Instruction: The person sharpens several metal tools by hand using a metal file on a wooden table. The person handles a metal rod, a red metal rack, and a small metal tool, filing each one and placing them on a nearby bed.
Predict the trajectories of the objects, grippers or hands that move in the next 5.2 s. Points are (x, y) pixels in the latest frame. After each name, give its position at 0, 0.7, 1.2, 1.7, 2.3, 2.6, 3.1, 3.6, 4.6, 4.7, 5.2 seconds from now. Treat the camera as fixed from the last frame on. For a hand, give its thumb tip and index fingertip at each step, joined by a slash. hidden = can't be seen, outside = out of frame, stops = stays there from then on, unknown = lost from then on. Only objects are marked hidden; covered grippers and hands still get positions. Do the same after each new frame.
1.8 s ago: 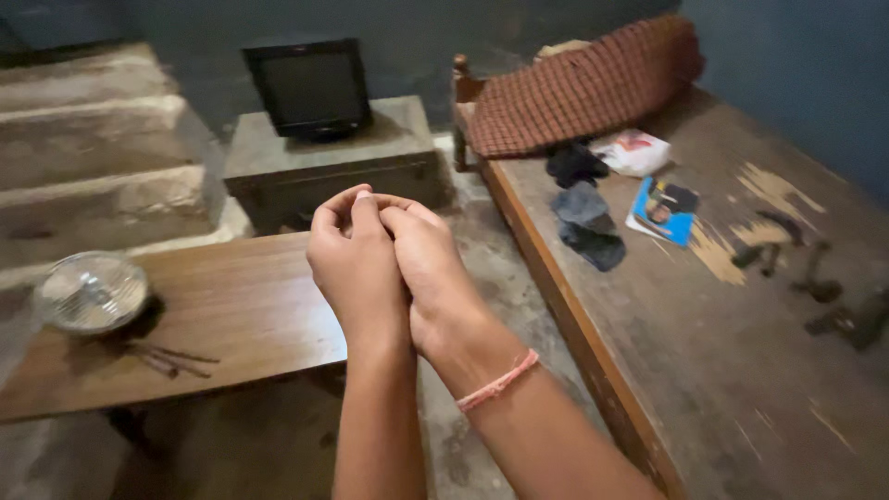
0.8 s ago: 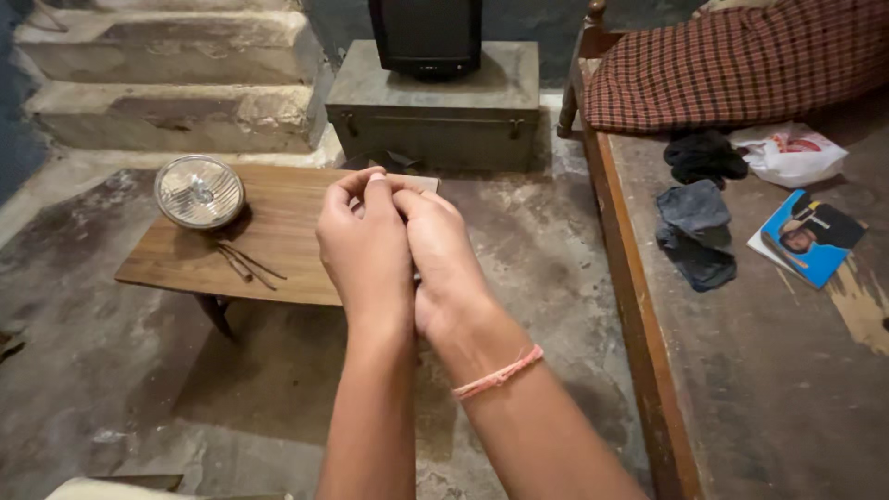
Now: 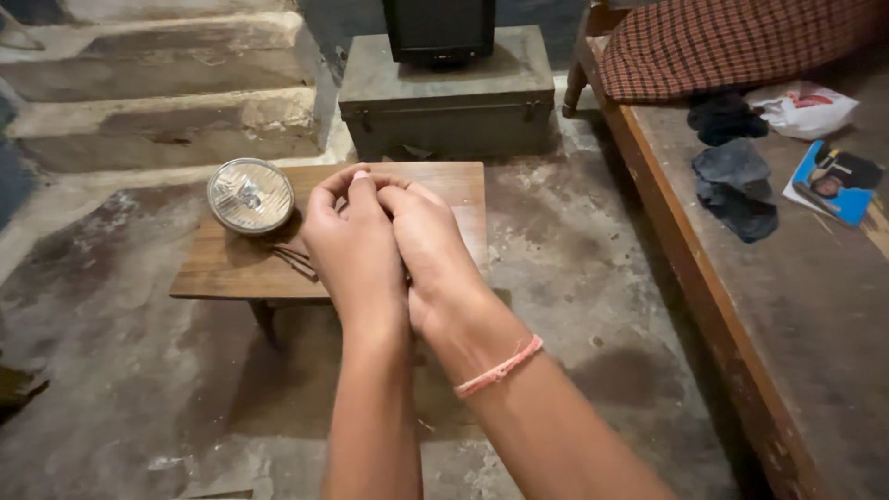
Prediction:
rusty long-handled metal pincers: (292, 254) (292, 254) (292, 254) (292, 254) (292, 254) (292, 254) (292, 254) (292, 254) (308, 308) (309, 306) (318, 299)
left hand: (359, 173)/(365, 171) (352, 170)/(355, 171) (368, 145)/(371, 151) (296, 149)/(304, 154) (273, 181)/(280, 183) (290, 199)/(296, 199) (300, 248)/(294, 245) (301, 269)/(294, 266) (316, 291)/(308, 293) (322, 289)/(312, 292) (337, 277)/(328, 270)
right hand: (376, 187)/(354, 184) (366, 178)/(348, 175) (383, 165)/(367, 160) (311, 165)/(296, 162) (284, 189)/(274, 187) (300, 205)/(293, 204) (308, 257)/(312, 248) (319, 283)/(321, 280) (333, 303)/(337, 294) (335, 301)/(337, 293) (338, 298)/(340, 288)

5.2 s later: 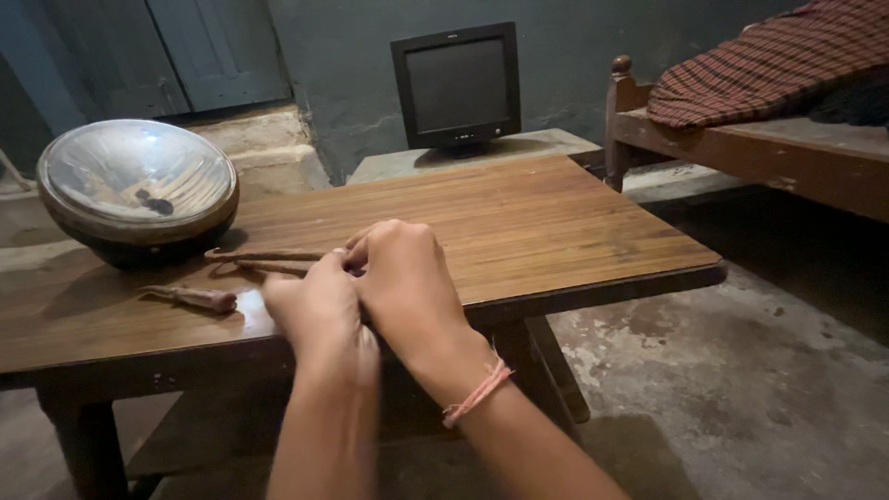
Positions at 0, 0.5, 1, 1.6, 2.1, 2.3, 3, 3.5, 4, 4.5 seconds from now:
rusty long-handled metal pincers: (285, 260) (311, 250) (333, 222) (382, 199) (435, 195) (463, 177) (535, 128) (693, 65) (783, 47) (803, 71)
left hand: (339, 249)/(319, 249) (347, 249)/(351, 235) (347, 224)/(354, 225) (382, 215)/(406, 221) (447, 212)/(463, 218) (481, 200)/(500, 202) (563, 152)/(581, 146) (745, 97)/(769, 87) (869, 75)/outside outside
right hand: (341, 274)/(346, 251) (347, 250)/(356, 243) (411, 174)/(404, 174) (392, 206)/(390, 230) (451, 208)/(446, 230) (487, 191)/(477, 211) (564, 144)/(549, 155) (723, 87)/(732, 96) (882, 63)/outside outside/(875, 97)

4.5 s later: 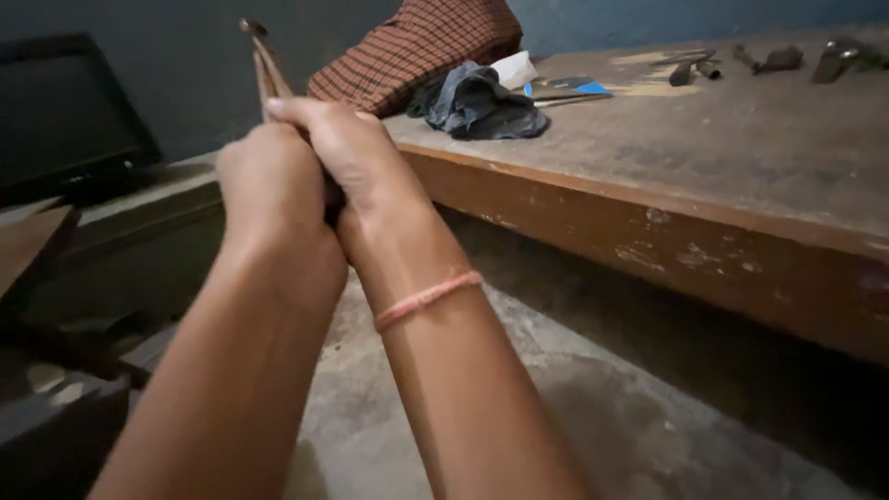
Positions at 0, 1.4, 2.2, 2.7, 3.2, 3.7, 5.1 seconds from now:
rusty long-handled metal pincers: (274, 86) (264, 120) (258, 116) (394, 102) (487, 106) (488, 78) (454, 75)
left hand: (296, 118)/(328, 112) (284, 151)/(302, 145) (293, 144)/(310, 141) (417, 133)/(429, 126) (505, 137)/(518, 139) (512, 106)/(528, 104) (488, 90)/(503, 88)
right hand: (272, 94)/(265, 121) (282, 134)/(278, 142) (286, 137)/(268, 152) (407, 116)/(388, 131) (484, 129)/(472, 128) (496, 92)/(480, 100) (472, 80)/(457, 100)

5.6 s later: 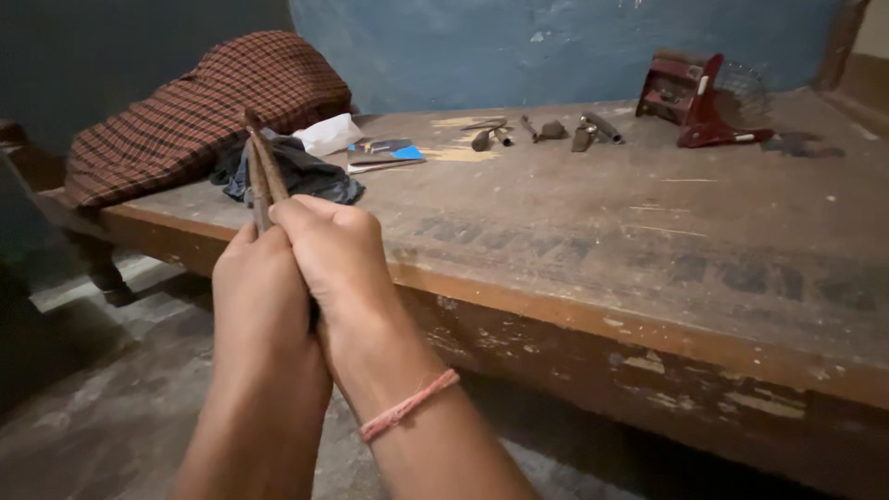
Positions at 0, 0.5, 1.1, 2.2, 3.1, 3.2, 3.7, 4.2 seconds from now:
rusty long-handled metal pincers: (267, 181) (320, 161) (233, 187) (366, 137) (580, 133) (609, 133) (707, 152) (688, 166)
left hand: (300, 217)/(312, 211) (354, 192)/(367, 187) (260, 211)/(277, 196) (393, 181)/(389, 185) (581, 166)/(586, 177) (610, 164)/(616, 175) (692, 177)/(700, 193) (694, 179)/(701, 191)
right hand: (280, 205)/(257, 221) (331, 184)/(312, 202) (270, 200)/(259, 213) (366, 162)/(354, 180) (580, 152)/(570, 154) (603, 151)/(595, 155) (709, 178)/(698, 178) (704, 182)/(694, 183)

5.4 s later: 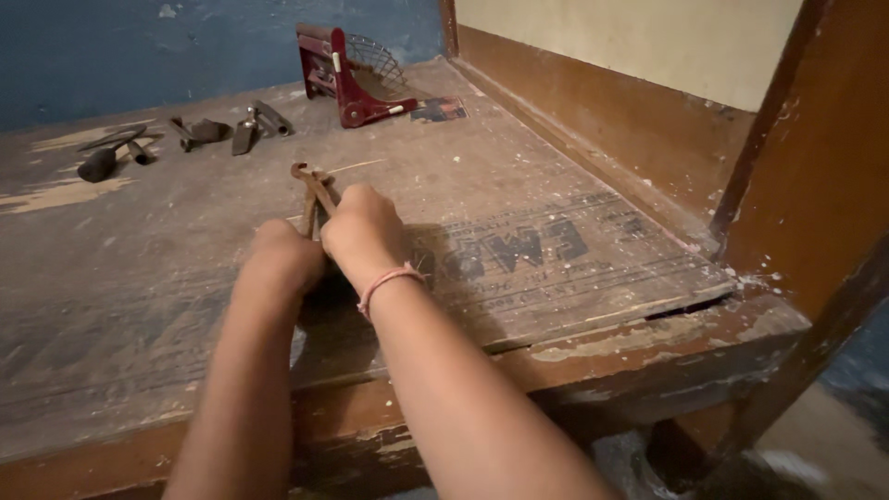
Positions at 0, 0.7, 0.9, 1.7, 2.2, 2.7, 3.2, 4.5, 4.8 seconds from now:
rusty long-handled metal pincers: (318, 203) (319, 202) (320, 205) (332, 219) (326, 209) (323, 212) (324, 197) (320, 201) (311, 200)
left hand: (321, 249)/(298, 252) (296, 237)/(294, 243) (297, 236)/(296, 243) (334, 295)/(319, 291) (311, 242)/(312, 243) (309, 275)/(304, 263) (324, 256)/(316, 245) (301, 236)/(298, 238) (292, 242)/(287, 240)
right hand: (336, 230)/(343, 218) (351, 221)/(349, 220) (349, 224)/(347, 223) (373, 255)/(377, 250) (378, 233)/(375, 227) (379, 242)/(379, 235) (369, 234)/(364, 222) (364, 241)/(365, 228) (348, 254)/(345, 236)

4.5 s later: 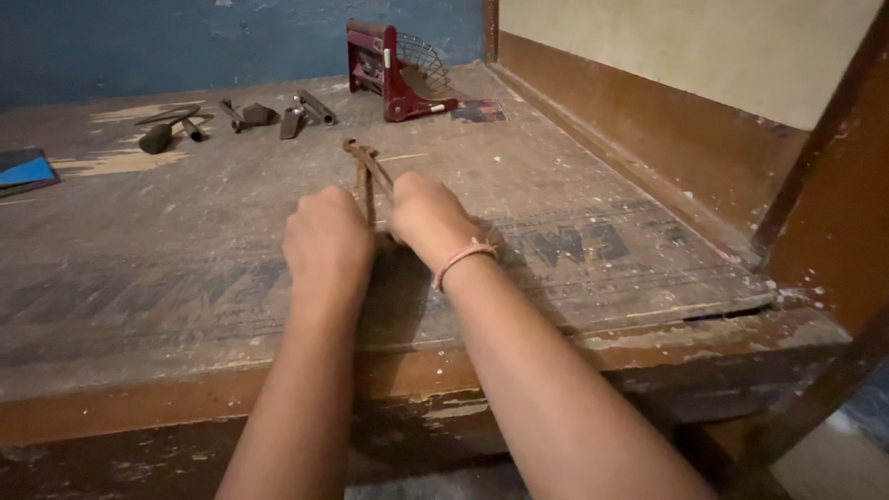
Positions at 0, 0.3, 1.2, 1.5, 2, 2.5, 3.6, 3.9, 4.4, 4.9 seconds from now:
left hand: (348, 215)/(343, 217) (339, 220)/(332, 218) (331, 212)/(331, 216) (328, 209)/(331, 216) (333, 213)/(334, 219) (211, 197)/(213, 194) unknown
right hand: (406, 226)/(407, 214) (392, 236)/(389, 219) (387, 231)/(381, 215) (387, 231)/(379, 218) (385, 232)/(381, 221) (231, 212)/(216, 195) unknown

